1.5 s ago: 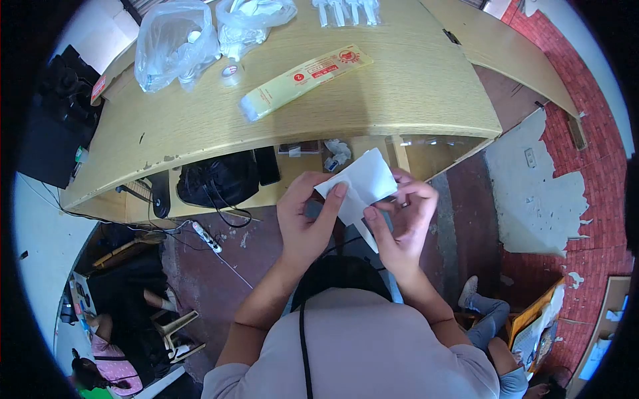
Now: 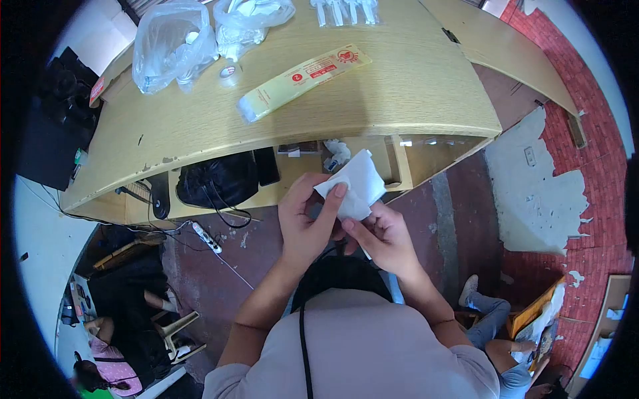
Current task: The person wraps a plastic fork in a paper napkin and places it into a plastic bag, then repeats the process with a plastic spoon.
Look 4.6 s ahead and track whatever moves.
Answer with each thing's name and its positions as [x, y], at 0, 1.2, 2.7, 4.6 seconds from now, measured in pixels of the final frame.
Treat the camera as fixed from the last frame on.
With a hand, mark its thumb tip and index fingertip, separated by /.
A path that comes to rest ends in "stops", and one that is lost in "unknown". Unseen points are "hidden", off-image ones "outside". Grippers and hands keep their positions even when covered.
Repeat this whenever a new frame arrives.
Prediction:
white paper napkin: [353, 186] [348, 191] [326, 208] [338, 210]
white plastic spoon: [363, 247] [363, 240] [332, 249] [339, 253]
left hand: [339, 188]/[337, 184] [340, 191]/[331, 182] [311, 217]/[313, 209] [324, 216]/[325, 212]
right hand: [345, 228]/[340, 204] [350, 223]/[346, 202] outside outside

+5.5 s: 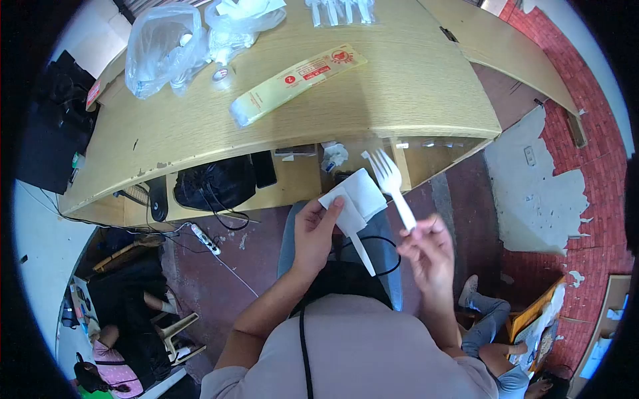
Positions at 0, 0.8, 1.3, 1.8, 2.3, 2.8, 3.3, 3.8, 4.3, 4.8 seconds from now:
white paper napkin: [355, 199] [349, 187] [348, 187] [350, 188] [348, 188] [348, 185] [349, 183] [349, 186] [344, 192] [338, 196]
white plastic fork: [393, 188] [359, 221] [351, 222] [350, 220] [347, 218] [345, 211] [347, 210] [347, 211] [355, 224] [355, 230]
left hand: [339, 201]/[344, 199] [330, 198]/[336, 193] [328, 200]/[332, 191] [325, 196]/[340, 189] [321, 192]/[352, 185] [302, 183]/[357, 178] [319, 196]/[338, 183] [319, 198]/[333, 185] [319, 199]/[336, 183] [331, 206]/[340, 184]
right hand: [418, 228]/[417, 222] [381, 241]/[378, 239] [372, 240]/[368, 237] [369, 239]/[368, 233] [364, 237]/[365, 230] [364, 231]/[360, 224] [367, 234]/[362, 228] [368, 231]/[362, 227] [370, 232]/[357, 233] [369, 232]/[351, 238]

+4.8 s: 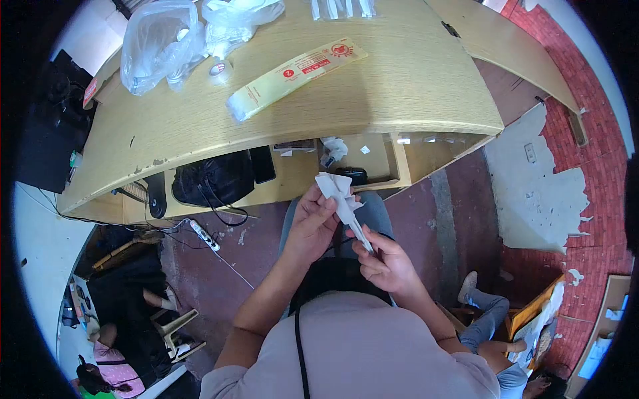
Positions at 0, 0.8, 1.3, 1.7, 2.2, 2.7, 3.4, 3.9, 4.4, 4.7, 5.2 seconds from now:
white paper napkin: [337, 193] [332, 186] [333, 190] [331, 190] [328, 190] [326, 193] [330, 198] [329, 204] [339, 200] [341, 200] [346, 207]
white plastic fork: [355, 226] [349, 220] [352, 222] [349, 223] [347, 223] [346, 225] [347, 230] [346, 236] [350, 238] [352, 239] [355, 240]
left hand: [330, 202]/[340, 180] [332, 196]/[323, 163] [329, 198]/[334, 167] [324, 197]/[331, 171] [322, 195]/[327, 171] [321, 197]/[328, 169] [317, 207]/[334, 175] [320, 206]/[333, 185] [337, 198]/[339, 188] [339, 201]/[340, 188] [344, 209]/[345, 197]
right hand: [369, 229]/[351, 235] [361, 234]/[360, 223] [362, 235]/[362, 224] [361, 235]/[360, 225] [358, 235]/[357, 224] [356, 237]/[354, 229] [361, 236]/[346, 239] [361, 239]/[341, 246] [354, 221]/[354, 199] [345, 220]/[343, 207] [351, 224]/[347, 201]

